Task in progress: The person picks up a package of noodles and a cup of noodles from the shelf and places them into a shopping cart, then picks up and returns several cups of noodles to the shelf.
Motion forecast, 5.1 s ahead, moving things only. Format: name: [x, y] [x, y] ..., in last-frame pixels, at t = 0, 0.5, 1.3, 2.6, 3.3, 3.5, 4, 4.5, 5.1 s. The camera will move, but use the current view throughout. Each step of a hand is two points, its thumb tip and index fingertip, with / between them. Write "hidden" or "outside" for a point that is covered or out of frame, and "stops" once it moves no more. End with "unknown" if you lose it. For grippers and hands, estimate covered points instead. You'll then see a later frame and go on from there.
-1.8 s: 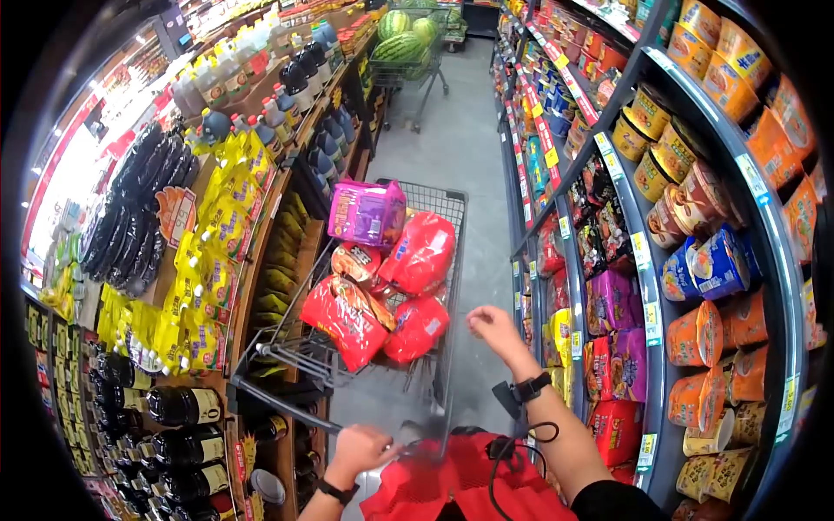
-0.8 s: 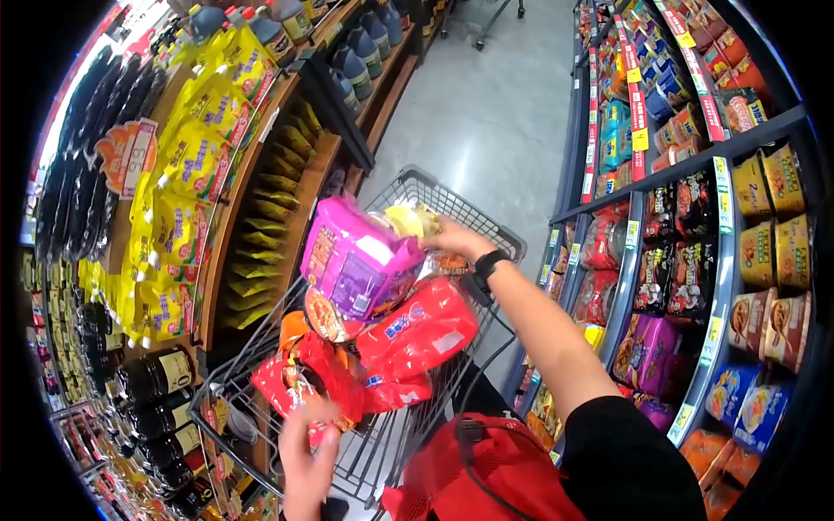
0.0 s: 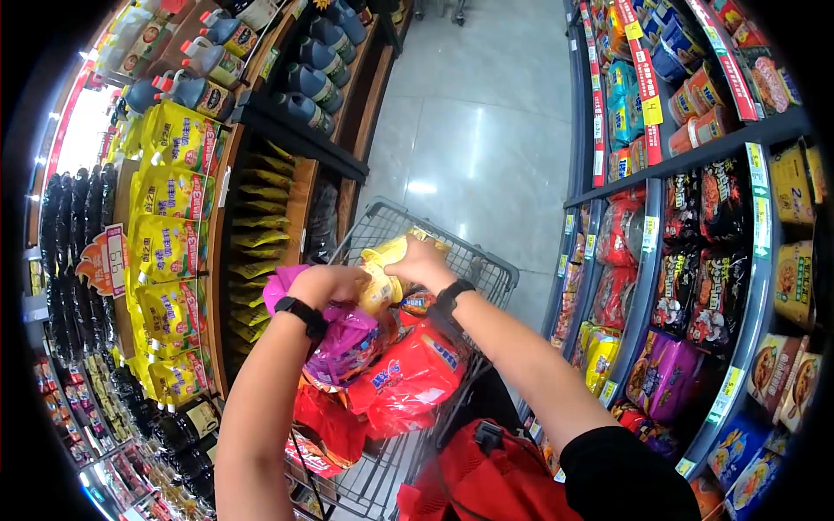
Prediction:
yellow noodle cup: [380, 276] [444, 292] outside outside outside outside outside outside outside
left hand: [354, 296]/[365, 288] [408, 321]/[404, 259] outside outside outside outside outside unknown
right hand: [388, 271]/[408, 241] [488, 299]/[495, 254] unknown

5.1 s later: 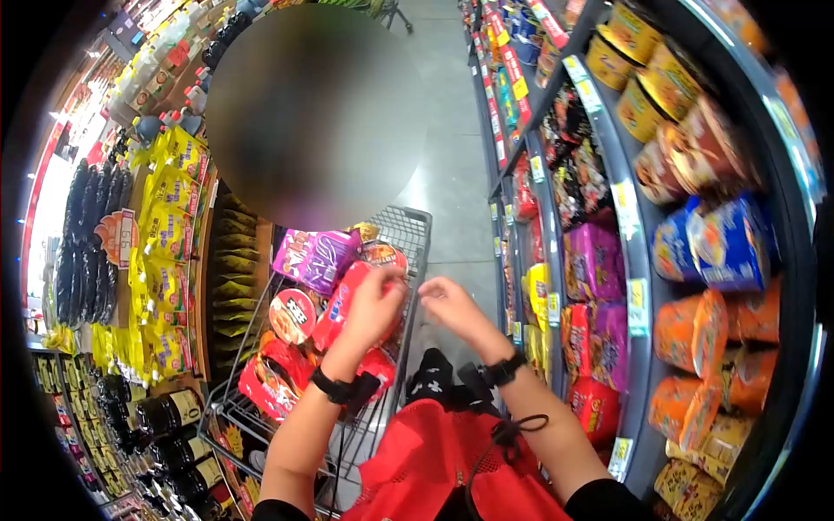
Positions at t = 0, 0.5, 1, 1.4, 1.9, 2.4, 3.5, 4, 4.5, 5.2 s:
yellow noodle cup: [366, 233] [366, 233] [358, 234] [357, 221] [358, 234] [356, 242] [594, 325] [670, 507] [679, 486] [684, 487]
left hand: [399, 286]/[400, 273] [339, 241]/[333, 242] [343, 225]/[342, 229] [348, 227]/[334, 222] [350, 242]/[345, 237] [353, 247]/[336, 235] [508, 393]/[552, 296] [625, 517]/[686, 491] [639, 501]/[691, 476] [646, 476]/[687, 453]
right hand: [422, 298]/[420, 291] [376, 225]/[377, 227] [366, 241]/[365, 232] [359, 222]/[358, 226] [357, 216]/[362, 226] [355, 229]/[359, 233] [625, 337]/[616, 305] [673, 520]/[673, 509] [681, 500]/[679, 490] [651, 503]/[685, 497]

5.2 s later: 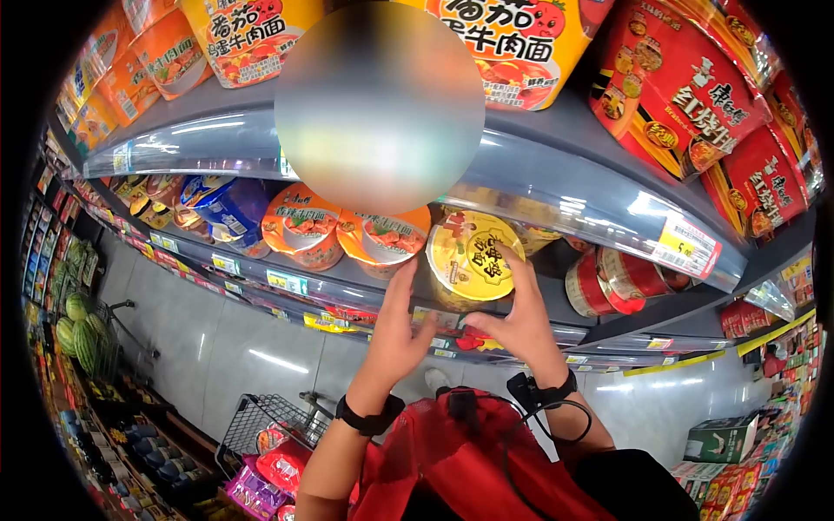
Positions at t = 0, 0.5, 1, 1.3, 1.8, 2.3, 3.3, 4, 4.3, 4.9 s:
purple noodle multipack: [257, 488] [257, 488] [257, 488] [257, 488] [257, 488] [257, 488] [257, 488] [257, 488] [255, 487] [255, 513]
left hand: [431, 314]/[413, 260] [424, 316]/[412, 267] [429, 322]/[419, 277] [442, 228]/[425, 185] [460, 190]/[458, 177] [446, 188]/[447, 182] [277, 419]/[282, 409] [235, 486]/[230, 482] [235, 502]/[236, 510] outside
right hand: [470, 311]/[500, 249] [460, 298]/[493, 247] [464, 304]/[492, 248] [477, 319]/[498, 250] [473, 303]/[489, 246] [470, 306]/[485, 250] [285, 406]/[285, 404] [245, 445]/[244, 438] [243, 466]/[249, 463] [235, 506]/[226, 503]

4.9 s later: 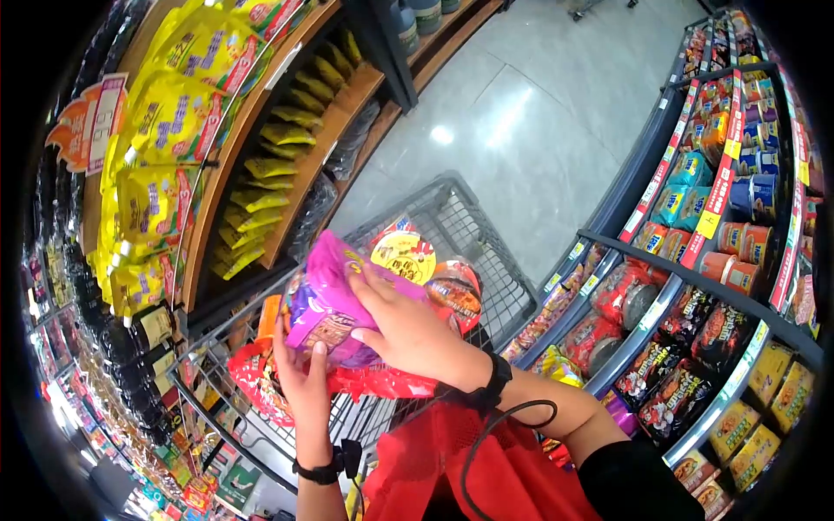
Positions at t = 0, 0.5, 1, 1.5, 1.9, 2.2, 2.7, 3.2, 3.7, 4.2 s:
purple noodle multipack: [336, 307] [311, 364] [320, 338] stops
stacked yellow noodle cups: [403, 258] [403, 258] [405, 262] [400, 260] [458, 278] outside outside outside stops
left hand: [322, 344]/[282, 314] [295, 383]/[262, 357] [293, 346]/[262, 319] [397, 266]/[366, 249] [457, 347]/[442, 299] outside outside outside outside outside
right hand: [359, 338]/[357, 277] [325, 367]/[327, 325] [418, 243]/[429, 222] [424, 264]/[420, 245] [511, 307]/[516, 273] outside outside outside outside outside

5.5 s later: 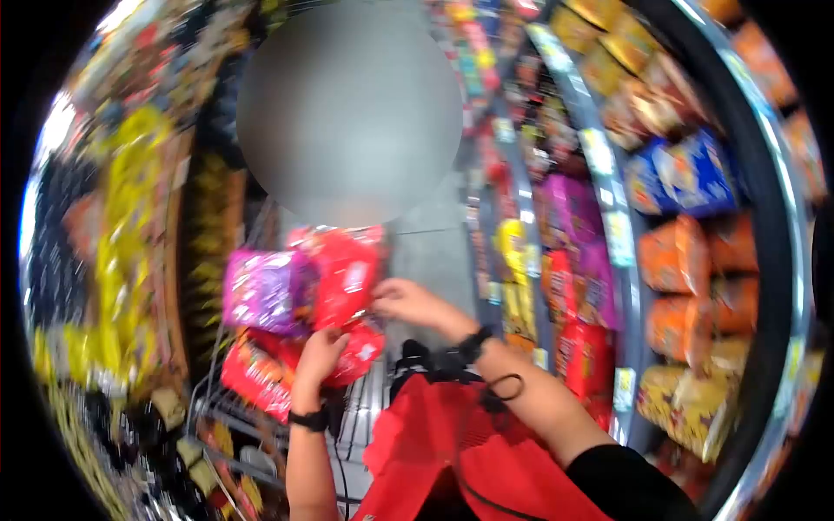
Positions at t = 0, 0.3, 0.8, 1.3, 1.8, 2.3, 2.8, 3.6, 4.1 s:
stacked yellow noodle cups: [728, 425] [728, 425] [728, 425] [690, 445] [687, 445] [686, 451] [688, 457] [692, 472] [691, 462]
left hand: [347, 338]/[340, 337] [456, 324]/[463, 309] [640, 461]/[648, 452] [686, 448]/[682, 426] [693, 434]/[691, 406] [683, 436]/[673, 425] [676, 440]/[665, 433] [648, 433]/[681, 388] [668, 439]/[694, 382]
right hand: [374, 304]/[370, 296] [471, 329]/[468, 318] [655, 488]/[658, 482] [685, 456]/[690, 453] [697, 437]/[703, 435] [690, 441]/[697, 440] [683, 444]/[692, 456] [685, 472]/[699, 480] [704, 446]/[709, 450]

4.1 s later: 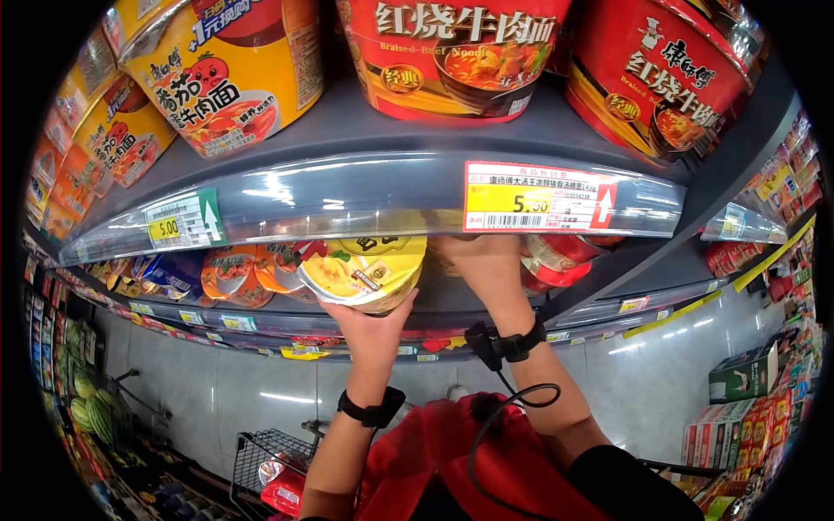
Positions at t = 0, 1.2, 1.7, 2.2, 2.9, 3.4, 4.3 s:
stacked yellow noodle cups: [450, 255] hidden [468, 260] [470, 245] [471, 246] [478, 254] [449, 260]
left hand: [414, 292]/[330, 270] [456, 286]/[471, 290] [442, 252]/[456, 268] [453, 243]/[460, 255] [461, 259]/[467, 276] [461, 278]/[467, 297] [401, 372]/[417, 384]
right hand: [427, 231]/[450, 205] [486, 257]/[470, 272] [478, 254]/[465, 264] [483, 249]/[472, 265] [485, 258]/[480, 281] [488, 275]/[484, 300] [411, 375]/[422, 390]

